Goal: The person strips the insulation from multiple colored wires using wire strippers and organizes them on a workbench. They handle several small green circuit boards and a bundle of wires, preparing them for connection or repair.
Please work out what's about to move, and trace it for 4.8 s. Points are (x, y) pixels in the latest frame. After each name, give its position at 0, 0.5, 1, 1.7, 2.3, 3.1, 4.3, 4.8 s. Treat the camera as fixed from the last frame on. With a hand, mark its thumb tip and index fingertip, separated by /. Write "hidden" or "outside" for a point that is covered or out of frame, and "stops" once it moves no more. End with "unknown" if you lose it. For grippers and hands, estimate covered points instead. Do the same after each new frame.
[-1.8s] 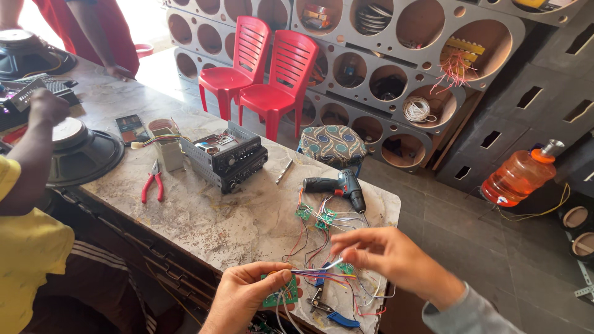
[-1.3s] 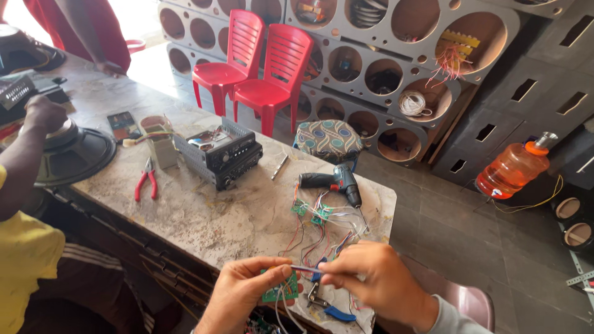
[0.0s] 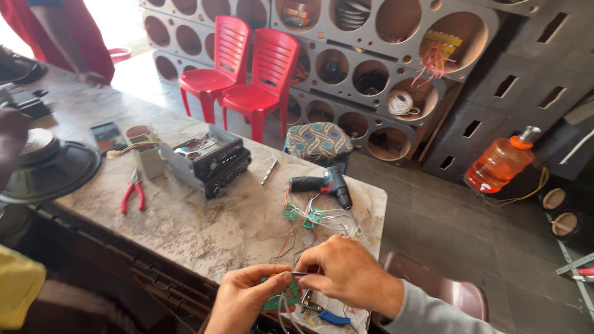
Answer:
green circuit board with colored wires: (281, 296) (282, 290) (253, 279) (313, 264) (318, 266) (296, 263) (272, 263) (278, 257)
left hand: (284, 278)/(289, 270) (283, 271)/(291, 264) (249, 259)/(256, 254) (305, 252)/(310, 242) (305, 259)/(312, 253) (264, 262)/(293, 256) (259, 272)/(269, 260) (258, 267)/(262, 257)
right hand: (299, 288)/(299, 273) (328, 259)/(323, 259) (382, 229)/(372, 230) (318, 275)/(326, 264) (309, 272)/(315, 258) (275, 269)/(285, 260) (254, 281)/(259, 275) (262, 274)/(270, 263)

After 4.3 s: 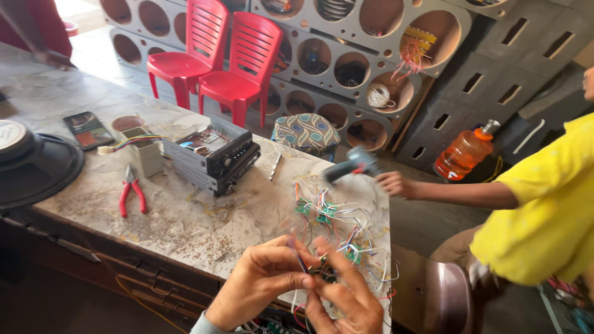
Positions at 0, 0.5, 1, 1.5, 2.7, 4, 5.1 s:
green circuit board with colored wires: (320, 269) (325, 261) (334, 266) (345, 264) outside (365, 329) outside
left hand: (309, 281)/(317, 266) (306, 275)/(307, 264) (315, 286)/(317, 272) (325, 274)/(323, 261) (403, 324)/(394, 317) (376, 296)/(376, 299) (388, 295)/(392, 307)
right hand: (303, 290)/(310, 284) (311, 282)/(320, 270) (318, 290)/(324, 278) (331, 284)/(337, 277) (428, 320)/(420, 309) (405, 283)/(400, 278) (406, 301)/(403, 298)

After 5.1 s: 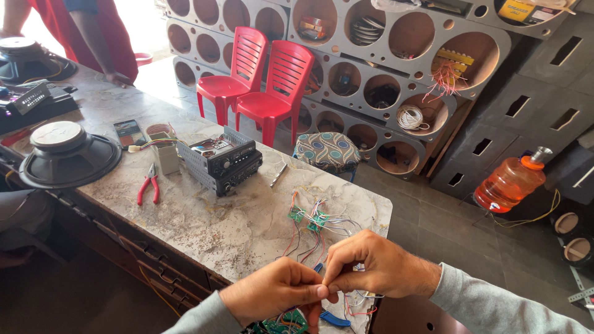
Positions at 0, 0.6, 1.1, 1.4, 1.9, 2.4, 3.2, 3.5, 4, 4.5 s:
green circuit board with colored wires: (286, 323) (278, 333) (243, 333) (240, 325) (254, 303) (280, 304) (308, 302) (319, 305) (323, 312) (318, 312)
blue-handled wire stripper: (324, 314) (324, 314) (324, 314) (314, 309) (361, 325) (360, 311) (357, 291) (366, 292) (370, 298) (363, 296)
left hand: (326, 291)/(333, 306) (326, 298)/(327, 316) (279, 285)/(285, 303) (273, 279)/(280, 293) (285, 267)/(290, 278) (315, 272)/(317, 285) (343, 276)/(343, 291) (353, 280)/(354, 295) (356, 285)/(357, 300) (350, 285)/(353, 297)
right hand: (330, 294)/(329, 291) (334, 295)/(330, 294) (335, 300)/(336, 285) (321, 332)/(325, 311) outside outside (357, 312)/(344, 292) (367, 311)/(353, 293) (370, 316)/(355, 296) (357, 308)/(354, 302)

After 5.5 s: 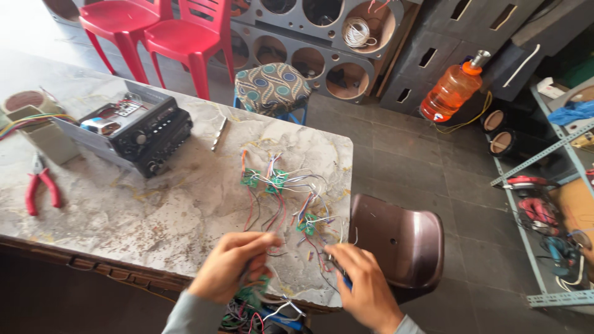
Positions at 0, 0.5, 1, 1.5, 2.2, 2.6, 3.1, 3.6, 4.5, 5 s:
green circuit board with colored wires: (251, 291) (175, 314) (163, 313) (218, 289) outside outside (181, 325) (160, 327) (195, 183) hidden
blue-handled wire stripper: (339, 269) (259, 290) (192, 227) (193, 237) stops
small green circuit board with orange wires: (251, 178) (251, 178) (251, 178) (251, 178) (251, 178) (251, 178) (251, 178) (235, 185) hidden hidden
small green circuit board with white and purple wires: (307, 224) (307, 224) (307, 224) (307, 224) (307, 224) (307, 224) (307, 224) (302, 223) (293, 221) (276, 194)
left hand: (267, 238)/(279, 248) (136, 272)/(153, 265) (127, 269)/(147, 262) (203, 234)/(221, 232) (313, 304)/(313, 292) (259, 298)/(265, 289) (177, 281)/(178, 288) (153, 293)/(160, 300) (210, 186)/(191, 172) (203, 182)/(197, 171)
right hand: (337, 274)/(328, 249) (251, 291)/(250, 272) (196, 246)/(183, 222) (235, 294)/(231, 258) outside/(314, 317) outside/(274, 318) (305, 242)/(308, 237) (226, 202)/(235, 165) (283, 230)/(298, 212) (260, 199)/(277, 185)

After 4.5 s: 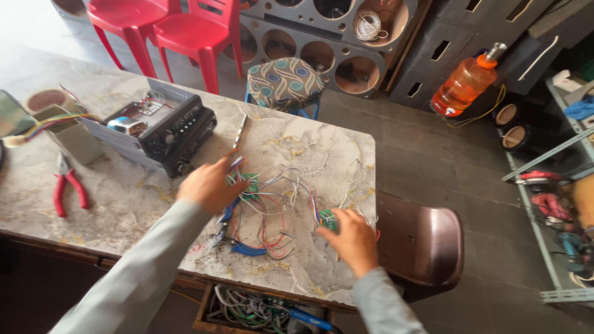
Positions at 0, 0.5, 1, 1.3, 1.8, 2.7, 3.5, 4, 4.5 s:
small green circuit board with white and purple wires: (328, 221) (315, 194) (226, 185) (237, 192) stops
small pile of wire clippings: hidden hidden (349, 222) (349, 222) (349, 222) hidden (351, 212) (349, 189) (348, 170)
left hand: (248, 185)/(227, 172) (233, 181)/(226, 170) (207, 185)/(192, 171) (220, 182)/(215, 171) (247, 215)/(256, 204) (296, 279)/(292, 250) (334, 233)/(340, 196) (321, 240)/(317, 216) (348, 211)/(339, 182)
right hand: (319, 230)/(333, 211) (299, 199)/(315, 184) (240, 180)/(242, 169) (329, 238)/(330, 230) (261, 226)/(260, 225) (317, 235)/(357, 209) (344, 250)/(376, 217) (331, 189)/(343, 172) (356, 158)/(358, 146)

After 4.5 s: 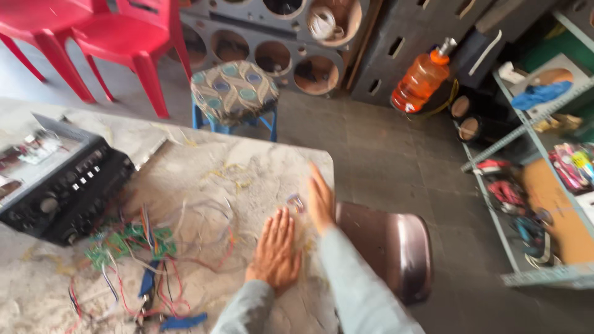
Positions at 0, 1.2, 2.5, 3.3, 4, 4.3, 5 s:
blue-handled wire stripper: (150, 308) (150, 308) (150, 308) (150, 308) (150, 308) (148, 303) outside
small green circuit board with white and purple wires: (162, 243) (162, 243) (162, 243) (119, 328) outside outside outside
small pile of wire clippings: (296, 202) hidden (275, 216) stops
left hand: (300, 250)/(288, 215) (292, 217)/(280, 184) (36, 314)/(35, 302) outside outside outside outside
right hand: (309, 181)/(311, 166) (289, 193)/(287, 178) (148, 287)/(162, 265) outside/(147, 279) outside (165, 325)/(166, 313) outside

